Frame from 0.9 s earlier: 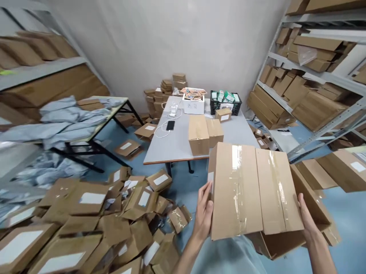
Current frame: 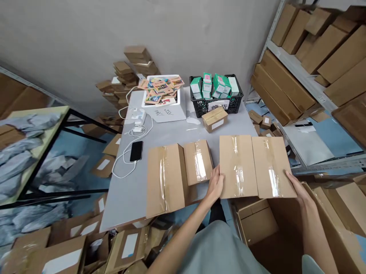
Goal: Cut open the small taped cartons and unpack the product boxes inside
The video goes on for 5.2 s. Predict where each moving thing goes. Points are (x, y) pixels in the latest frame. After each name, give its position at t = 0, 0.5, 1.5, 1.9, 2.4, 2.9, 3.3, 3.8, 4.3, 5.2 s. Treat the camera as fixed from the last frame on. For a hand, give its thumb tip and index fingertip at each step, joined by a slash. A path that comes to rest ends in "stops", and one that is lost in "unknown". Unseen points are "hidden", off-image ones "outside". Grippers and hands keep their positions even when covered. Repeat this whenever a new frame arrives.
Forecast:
tall taped cardboard carton: (238, 167) (227, 158) (227, 157) (227, 157) (227, 157) (223, 158) (217, 148) (210, 138) stops
tall taped cardboard carton: (273, 167) (252, 152) (251, 152) (251, 152) (251, 152) (248, 151) (241, 142) (233, 134) stops
large taped cardboard carton: (166, 179) (166, 179) (168, 182) (158, 157) (155, 135) (153, 132) stops
medium taped cardboard carton: (198, 161) (198, 161) (199, 163) (190, 145) (183, 130) stops
small taped carton with white label: (214, 119) (214, 119) (214, 119) (214, 119) (214, 119) (214, 119) (214, 119) (214, 119) (211, 118) (206, 107)
left hand: (222, 175)/(224, 164) (226, 171)/(215, 161) (166, 222)/(158, 194) (154, 186)/(147, 166) (149, 157)/(143, 144) (217, 186)/(217, 166) (212, 173)/(212, 158) (211, 152)/(204, 142) (207, 122)/(201, 120) (188, 117)/(182, 109)
right hand: (283, 172)/(279, 173) (258, 155)/(258, 156) (209, 186)/(202, 170) (195, 163)/(188, 149) (184, 151)/(183, 138) (253, 162)/(270, 160) (242, 156)/(255, 151) (239, 141)/(246, 137) (221, 116)/(224, 113) (223, 118)/(229, 107)

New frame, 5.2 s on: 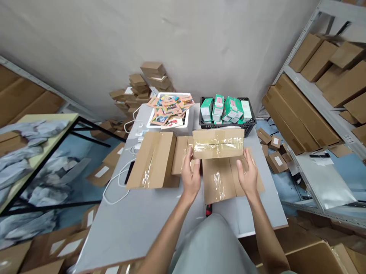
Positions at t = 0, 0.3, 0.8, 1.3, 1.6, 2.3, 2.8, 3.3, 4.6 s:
tall taped cardboard carton: (219, 180) (219, 180) (219, 180) (219, 180) (217, 168) (214, 156) stops
tall taped cardboard carton: (246, 175) (246, 175) (246, 175) (246, 175) (243, 165) (239, 154) stops
small taped carton with white label: (218, 143) (191, 203) (173, 224) (173, 234) (173, 234) (187, 230) (184, 230) (188, 230) (180, 230)
red and black utility knife: (209, 209) (209, 209) (209, 209) (209, 209) (209, 209) (215, 190) (229, 202) (233, 207) (233, 207)
left hand: (197, 160)/(192, 147) (156, 229)/(152, 212) (138, 244)/(140, 233) (205, 221)/(203, 203) (210, 191)/(217, 183) (177, 234)/(171, 223) (176, 248)/(162, 230) (169, 253)/(166, 236) (151, 259)/(161, 241)
right hand: (238, 162)/(246, 147) (222, 228)/(225, 205) (187, 252)/(189, 225) (245, 202)/(262, 201) (250, 181)/(258, 177) (212, 198)/(218, 193) (229, 212)/(232, 205) unknown

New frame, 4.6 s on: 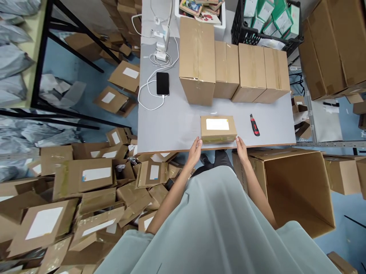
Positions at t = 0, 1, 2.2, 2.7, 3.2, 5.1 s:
small taped carton with white label: (218, 129) (216, 128) (218, 134) (216, 137) (216, 135) (222, 134)
left hand: (201, 140)/(200, 136) (192, 137)/(199, 135) stops

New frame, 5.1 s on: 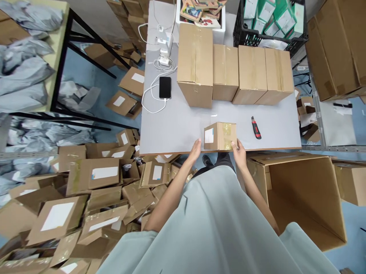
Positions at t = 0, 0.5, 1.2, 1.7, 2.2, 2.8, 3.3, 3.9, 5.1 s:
small taped carton with white label: (220, 137) (225, 137) (217, 136) (225, 132) (214, 132) (227, 133) (221, 136) (224, 126) (219, 126)
red and black utility knife: (256, 129) (256, 129) (256, 129) (256, 129) (256, 129) (256, 129) (256, 129) (256, 129) (220, 129)
right hand: (234, 142)/(235, 137) (241, 143)/(242, 137) (234, 144)/(233, 137) (234, 138)/(236, 132) (224, 138)/(224, 133) (242, 139)/(242, 137) (237, 132)/(237, 133) (241, 127)/(238, 126) (220, 130)/(224, 130)

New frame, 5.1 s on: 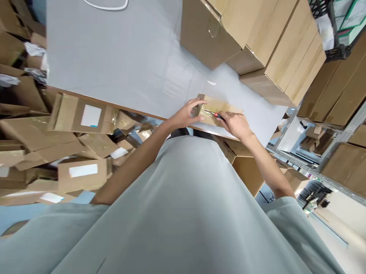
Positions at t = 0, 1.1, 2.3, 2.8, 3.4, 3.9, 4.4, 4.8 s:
small taped carton with white label: (216, 111) (211, 110) (192, 105) (216, 97) (226, 102) (226, 105) stops
red and black utility knife: (217, 116) (218, 111) (235, 123) (248, 119) (240, 118) (218, 116) (216, 112) (218, 124)
left hand: (205, 119)/(207, 103) (204, 118)/(207, 102) (188, 115)/(177, 107) (206, 102)/(197, 94) (213, 94)/(209, 91) (211, 96)/(214, 93) stops
right hand: (218, 119)/(220, 117) (220, 111)/(221, 112) (237, 120)/(227, 117) (245, 115)/(241, 115) (238, 120)/(236, 114) (218, 119)/(218, 109) (215, 117)/(217, 112) (220, 129)/(216, 128)

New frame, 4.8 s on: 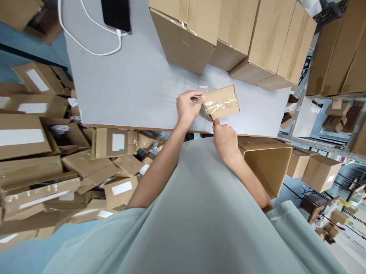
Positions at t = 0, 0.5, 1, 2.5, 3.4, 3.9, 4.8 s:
small taped carton with white label: (220, 103) (219, 101) (220, 99) (221, 101) (209, 109) (226, 108) (221, 108)
red and black utility knife: (213, 120) (220, 125) (242, 115) (241, 122) (233, 115) (249, 109) (220, 111)
left hand: (203, 97)/(205, 93) (201, 94)/(201, 91) (231, 113)/(232, 97) (233, 115)/(233, 99) (195, 119)/(189, 110) (213, 116)/(206, 104) (212, 115)/(211, 104)
right hand: (216, 125)/(214, 125) (223, 128)/(220, 122) (242, 117)/(240, 108) (242, 125)/(242, 119) (227, 112)/(228, 115) (244, 110)/(243, 112) (220, 112)/(222, 111)

